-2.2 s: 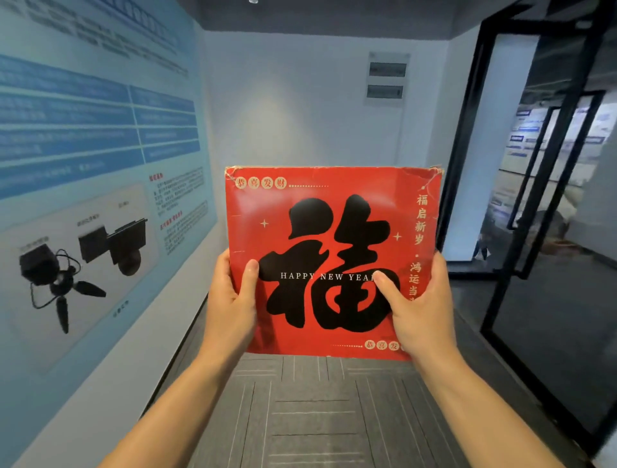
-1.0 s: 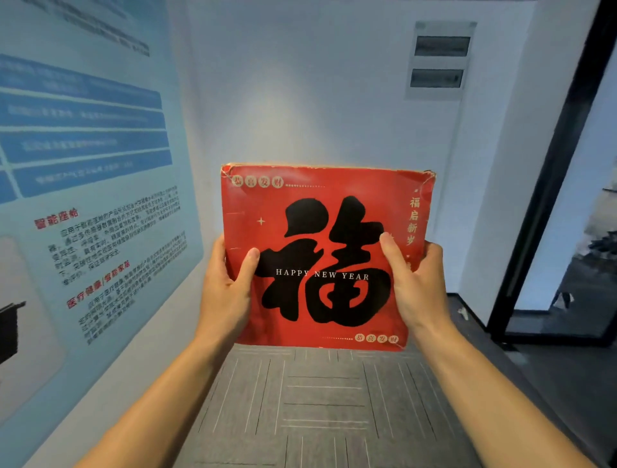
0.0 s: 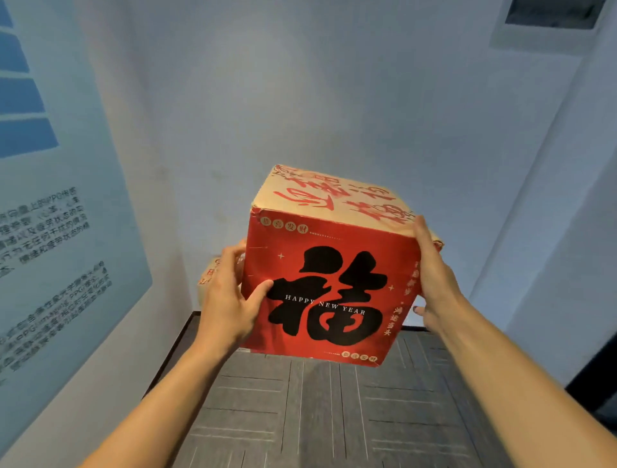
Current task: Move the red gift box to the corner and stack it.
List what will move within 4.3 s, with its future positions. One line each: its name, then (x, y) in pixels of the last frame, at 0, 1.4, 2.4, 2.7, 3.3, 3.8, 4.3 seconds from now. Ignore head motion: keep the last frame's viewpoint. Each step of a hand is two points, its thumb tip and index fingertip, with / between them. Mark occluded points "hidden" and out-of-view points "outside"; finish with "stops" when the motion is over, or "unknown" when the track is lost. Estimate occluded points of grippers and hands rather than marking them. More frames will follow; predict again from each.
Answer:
red gift box with black 福 character: (335, 270) (290, 243) (284, 274) (280, 272) (273, 271) (273, 271) (276, 265)
left hand: (273, 279)/(255, 251) (268, 250)/(265, 252) (267, 289)/(262, 291) (264, 285)/(255, 296) (252, 287)/(252, 289) (252, 286)/(254, 288) (261, 280)/(260, 283)
right hand: (421, 220)/(403, 247) (312, 252)/(313, 255) (307, 283)/(308, 286) (299, 283)/(301, 286) (290, 280)/(292, 283) (292, 282)/(294, 286) (280, 282)/(289, 273)

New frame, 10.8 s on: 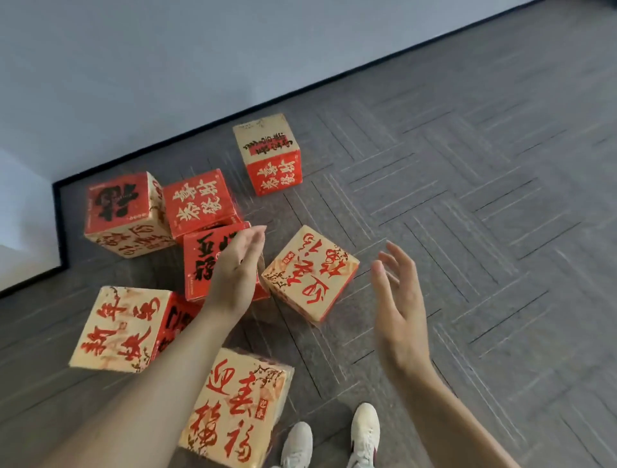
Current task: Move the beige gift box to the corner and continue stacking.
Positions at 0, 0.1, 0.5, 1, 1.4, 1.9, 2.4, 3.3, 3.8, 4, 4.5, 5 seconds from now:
beige gift box with red calligraphy: (310, 274) (310, 274) (310, 274) (314, 271) (319, 270) (321, 222) outside hidden hidden hidden hidden hidden
left hand: (260, 227)/(266, 222) (272, 231)/(275, 230) (271, 255)/(272, 253) (282, 262)/(270, 261) (287, 286)/(283, 287) (266, 188)/(273, 195) unknown
right hand: (379, 267)/(383, 242) (364, 261)/(368, 245) (327, 278)/(335, 270) (323, 294)/(340, 288) (344, 289)/(353, 287) (372, 201)/(370, 201) unknown

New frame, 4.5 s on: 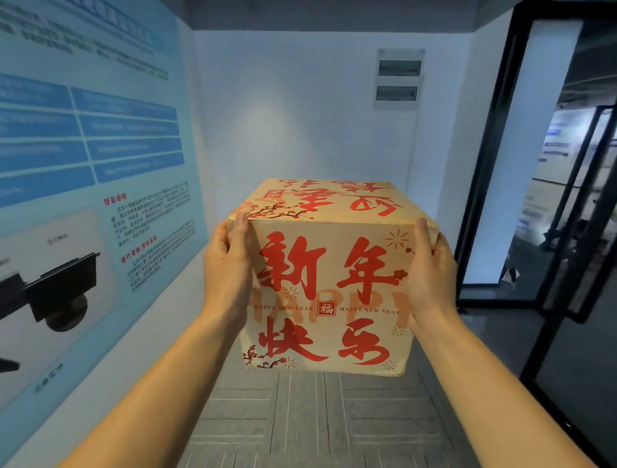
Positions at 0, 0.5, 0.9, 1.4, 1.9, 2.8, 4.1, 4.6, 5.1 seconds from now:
beige gift box with red calligraphy: (330, 275) (331, 208) (339, 196) (333, 184) (332, 185) (310, 199) (305, 237) stops
left hand: (240, 216)/(250, 216) (289, 181)/(293, 183) (311, 178)/(313, 180) (309, 173)/(310, 173) (314, 178)/(314, 178) (297, 199)/(295, 199) (295, 242)/(293, 241) (292, 241)/(293, 243) (290, 240)/(291, 245)
right hand: (425, 219)/(409, 223) (381, 178)/(375, 184) (373, 180)/(370, 183) (358, 175)/(356, 175) (351, 179)/(350, 179) (325, 201)/(324, 199) (319, 240)/(319, 239) (316, 240)/(315, 241) (315, 240)/(314, 241)

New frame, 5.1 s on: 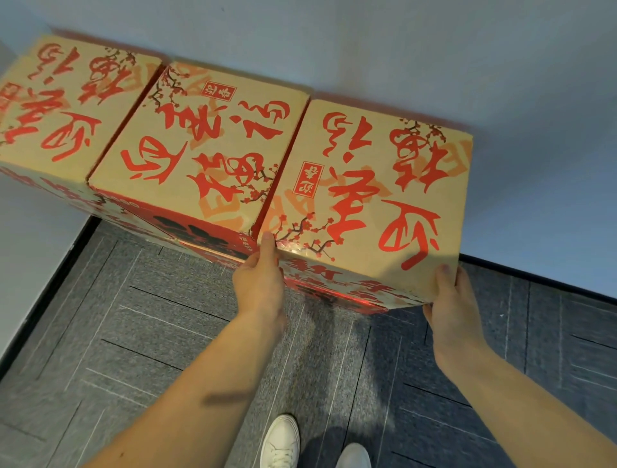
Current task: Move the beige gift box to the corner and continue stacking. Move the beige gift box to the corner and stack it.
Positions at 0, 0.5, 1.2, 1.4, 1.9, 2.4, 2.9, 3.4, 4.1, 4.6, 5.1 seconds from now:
beige gift box with red calligraphy: (364, 203) (364, 201) (384, 204) (384, 204) (384, 204) (384, 204) hidden hidden hidden hidden hidden
left hand: (270, 232)/(279, 245) (267, 232)/(280, 246) (244, 202)/(242, 224) (200, 3)/(216, 67) unknown
right hand: (445, 260)/(436, 249) (442, 266)/(438, 256) (478, 235)/(486, 223) outside unknown

